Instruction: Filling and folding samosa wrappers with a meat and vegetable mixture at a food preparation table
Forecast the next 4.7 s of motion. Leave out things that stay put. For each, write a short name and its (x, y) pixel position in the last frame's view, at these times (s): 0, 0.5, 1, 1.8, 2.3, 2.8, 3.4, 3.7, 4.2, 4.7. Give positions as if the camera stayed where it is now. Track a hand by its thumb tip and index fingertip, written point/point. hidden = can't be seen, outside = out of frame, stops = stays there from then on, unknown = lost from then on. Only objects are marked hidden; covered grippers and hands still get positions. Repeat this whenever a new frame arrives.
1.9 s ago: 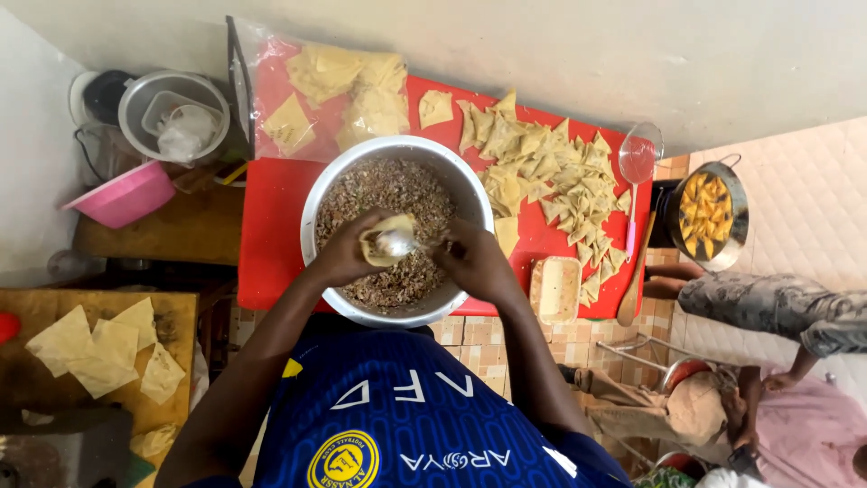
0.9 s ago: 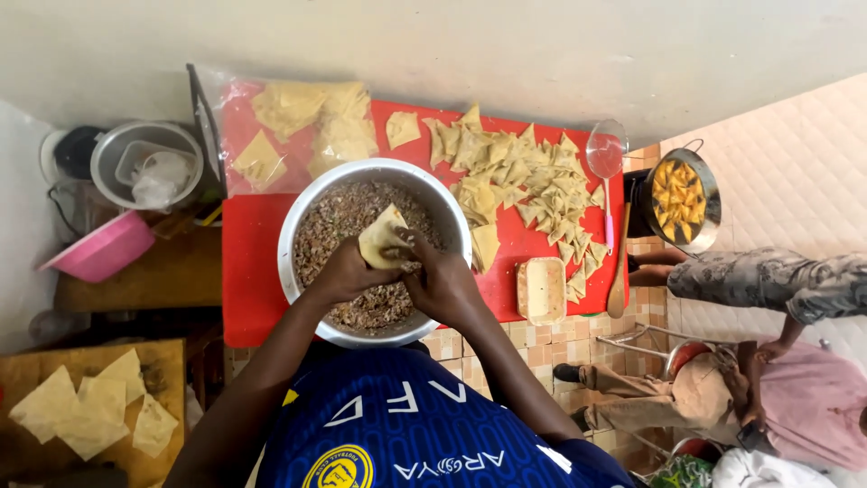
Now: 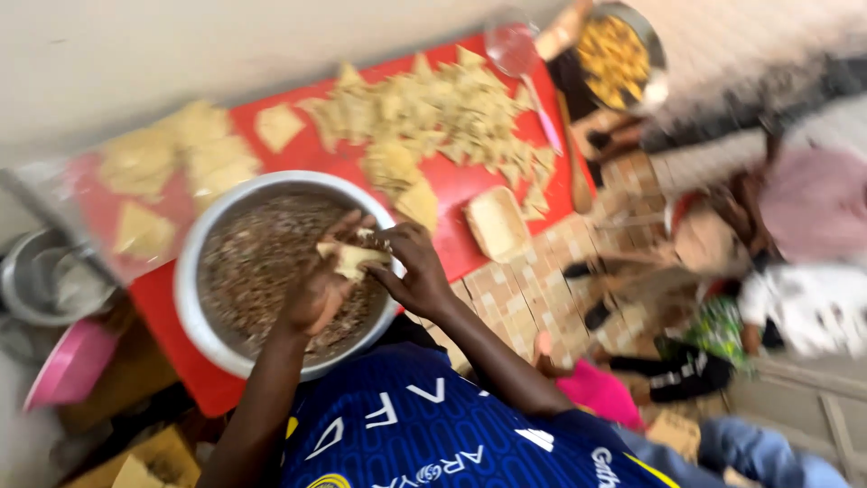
samosa pastry wrapper: (352, 258) (377, 232) (384, 242) (326, 264) (434, 229) hidden hidden hidden hidden hidden
samosa pastry wrapper: hidden hidden hidden hidden hidden hidden (414, 206) (414, 206) (380, 217) (320, 256)
left hand: (341, 247)/(361, 214) (376, 230)/(373, 216) (398, 247)/(396, 226) (319, 253)/(316, 240) (436, 236)/(428, 228) (477, 108)/(476, 106) (376, 187)/(370, 177) (375, 254)/(376, 239) (352, 259)/(342, 215) (299, 288)/(268, 264)
right hand: (366, 267)/(369, 241) (492, 266)/(498, 252) (478, 245)/(487, 237) (336, 305)/(349, 296) (449, 243)/(467, 219) (496, 226)/(501, 217) (430, 218)/(428, 207) (449, 165)/(448, 168) (385, 218)/(389, 201) (291, 264)/(296, 256)

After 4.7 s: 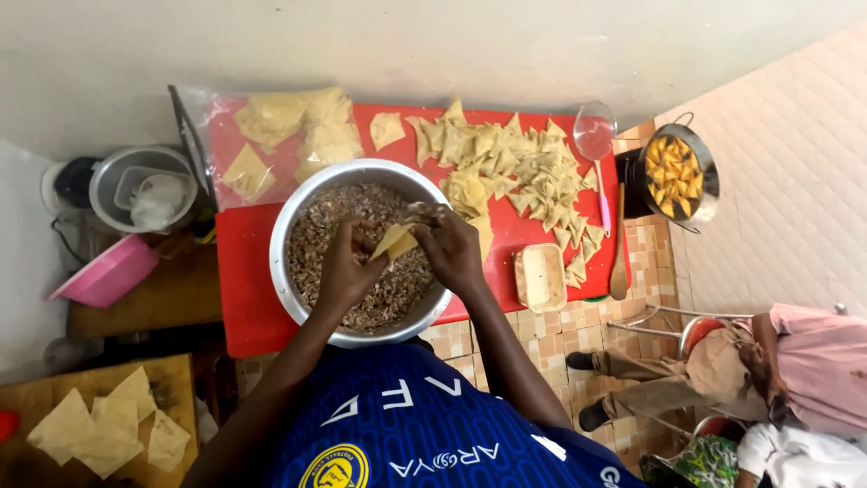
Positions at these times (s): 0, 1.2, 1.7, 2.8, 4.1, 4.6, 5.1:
metal spoon: hidden hidden (401, 267) (392, 264) (369, 280) stops
samosa pastry wrapper: (394, 241) (300, 257) (318, 252) (329, 255) (373, 253) (397, 259) (402, 250)
left hand: (388, 254)/(370, 224) (324, 286)/(291, 233) (335, 281)/(306, 228) (337, 283)/(314, 229) (386, 268)/(386, 257) (402, 216)/(425, 205) (434, 241)/(434, 229)
right hand: (406, 225)/(413, 220) (370, 269)/(367, 260) (421, 265)/(418, 261) (409, 266)/(407, 265) (373, 264)/(388, 255) (416, 258)/(429, 240) (528, 312)/(537, 298)

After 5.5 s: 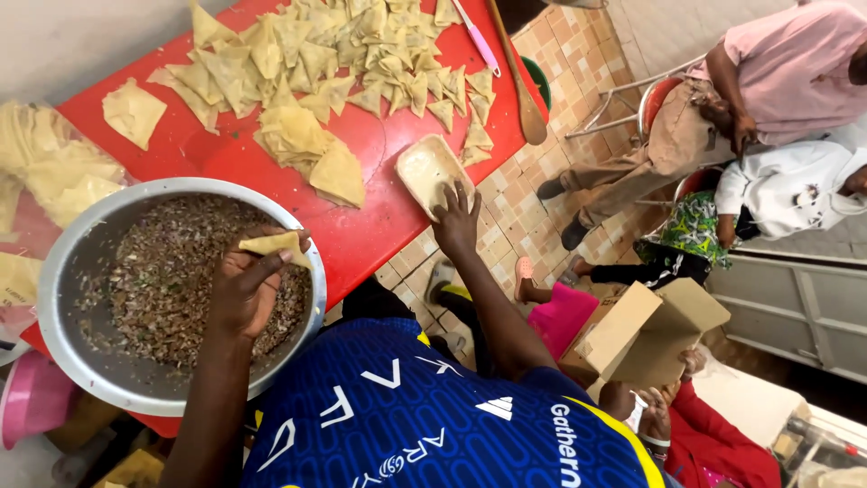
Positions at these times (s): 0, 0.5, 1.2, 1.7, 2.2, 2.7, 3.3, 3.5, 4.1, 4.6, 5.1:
samosa pastry wrapper: (278, 247) (294, 272) (245, 274) (363, 122) (344, 53) hidden hidden hidden hidden hidden hidden
samosa pastry wrapper: hidden hidden hidden (337, 175) (337, 175) (337, 175) (298, 215) (270, 231) (235, 264) (263, 252) (261, 256)
left hand: (289, 254)/(283, 229) (305, 289)/(281, 252) (252, 287)/(216, 237) (362, 117)/(350, 105) (346, 59)/(340, 37) (207, 217)/(203, 211) (240, 295)/(218, 235) (209, 296)/(178, 254) (133, 356)/(124, 337) (195, 305)/(198, 289) (213, 289)/(207, 284)
right hand: (431, 219)/(434, 209) (338, 256)/(353, 229) (265, 293)/(278, 246) (424, 204)/(435, 179) (356, 194)/(354, 175) (346, 169)/(345, 166) (254, 222)/(252, 198) (200, 276)/(195, 243) (150, 309)/(141, 285) (216, 277)/(210, 258) (236, 261)/(237, 241)

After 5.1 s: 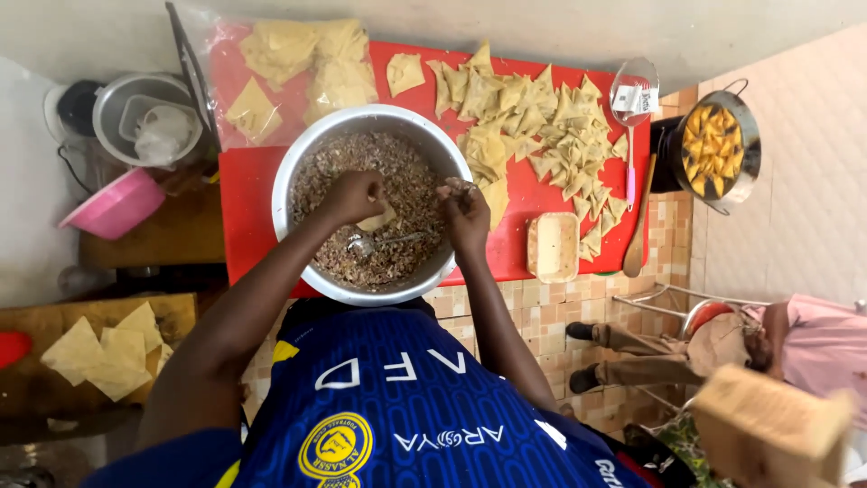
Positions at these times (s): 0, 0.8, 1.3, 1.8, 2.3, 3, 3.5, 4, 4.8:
samosa pastry wrapper: (378, 216) (390, 211) (381, 190) (386, 190) (380, 198) (382, 209) (395, 205) (396, 209) (350, 200)
left hand: (381, 205)/(381, 198) (385, 209)/(386, 185) (366, 195)/(361, 185) (378, 216)/(358, 176) (368, 211)/(350, 185) (381, 235)/(382, 178) (394, 246)/(399, 192) (400, 232)/(400, 187) (334, 234)/(333, 173)
right hand: (441, 193)/(449, 181) (403, 198)/(414, 191) (378, 198)/(386, 175) (383, 198)/(392, 180) (380, 199)/(390, 183) (389, 189)/(385, 181) (384, 173)/(385, 162) (387, 160)/(382, 146) (390, 241)/(392, 243)

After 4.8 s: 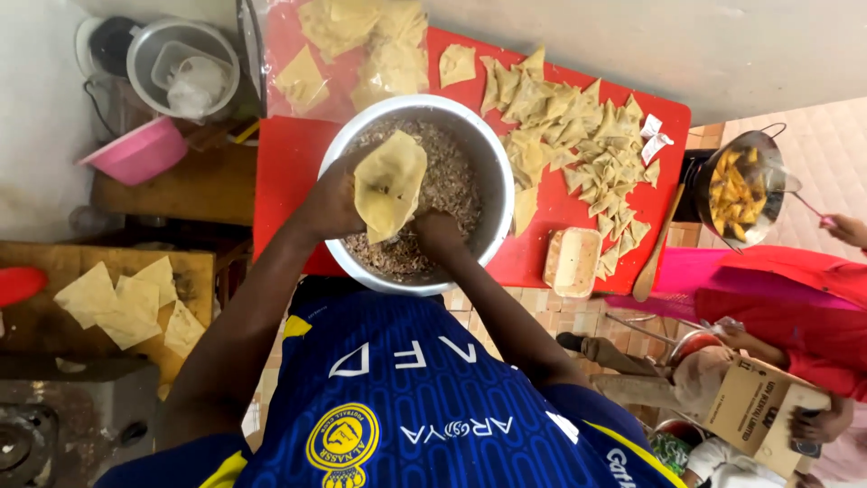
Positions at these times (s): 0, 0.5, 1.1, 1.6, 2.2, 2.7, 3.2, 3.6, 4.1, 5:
metal spoon: hidden hidden hidden (441, 219) (436, 198) (420, 214) (415, 247) stops
samosa pastry wrapper: (387, 184) (367, 182) (355, 187) (364, 184) (412, 196) (399, 204) (409, 207) (402, 191) (409, 200) (479, 190)
left hand: (394, 225)/(401, 164) (385, 219)/(384, 159) (373, 220)/(369, 156) (375, 216)/(373, 163) (412, 223)/(414, 171) (395, 235)/(405, 181) (419, 247)/(410, 146) (422, 224)/(424, 188) (422, 225)/(427, 209) (478, 197)/(480, 186)
right hand: (420, 232)/(421, 234) (407, 253)/(402, 251) (426, 223)/(424, 214) (463, 232)/(456, 231) (463, 221)/(464, 223) (454, 224)/(447, 216) (420, 202)/(436, 175) (454, 204)/(455, 213) (418, 234)/(406, 220) (483, 209)/(504, 192)

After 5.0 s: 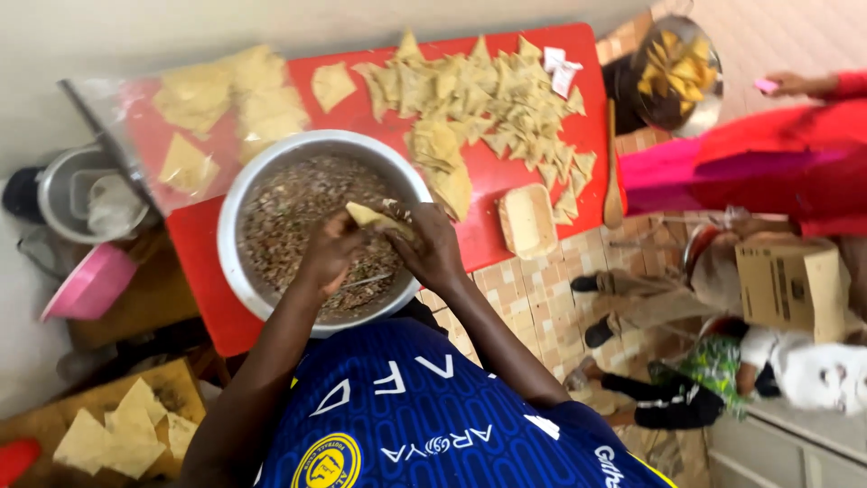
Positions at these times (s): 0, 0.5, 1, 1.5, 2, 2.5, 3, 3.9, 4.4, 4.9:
samosa pastry wrapper: (375, 218) (413, 200) (411, 203) (437, 231) (381, 234) (402, 209) (493, 147) hidden hidden hidden
samosa pastry wrapper: hidden hidden hidden hidden hidden hidden (447, 191) (447, 191) (447, 191) (456, 175)
left hand: (379, 225)/(380, 212) (405, 207)/(403, 195) (420, 212)/(417, 188) (430, 238)/(440, 213) (390, 241)/(383, 218) (408, 221)/(396, 185) (502, 157)/(488, 154) (430, 138)/(428, 120) (480, 258)/(483, 240) (455, 190)/(460, 157)
right hand: (385, 236)/(397, 212) (516, 262)/(526, 247) (500, 252)/(514, 249) (472, 235)/(494, 202) (378, 269)/(379, 234) (409, 231)/(435, 197) (517, 228)/(535, 199) (456, 212)/(457, 206) (472, 178)/(466, 165) (505, 166)/(504, 157)

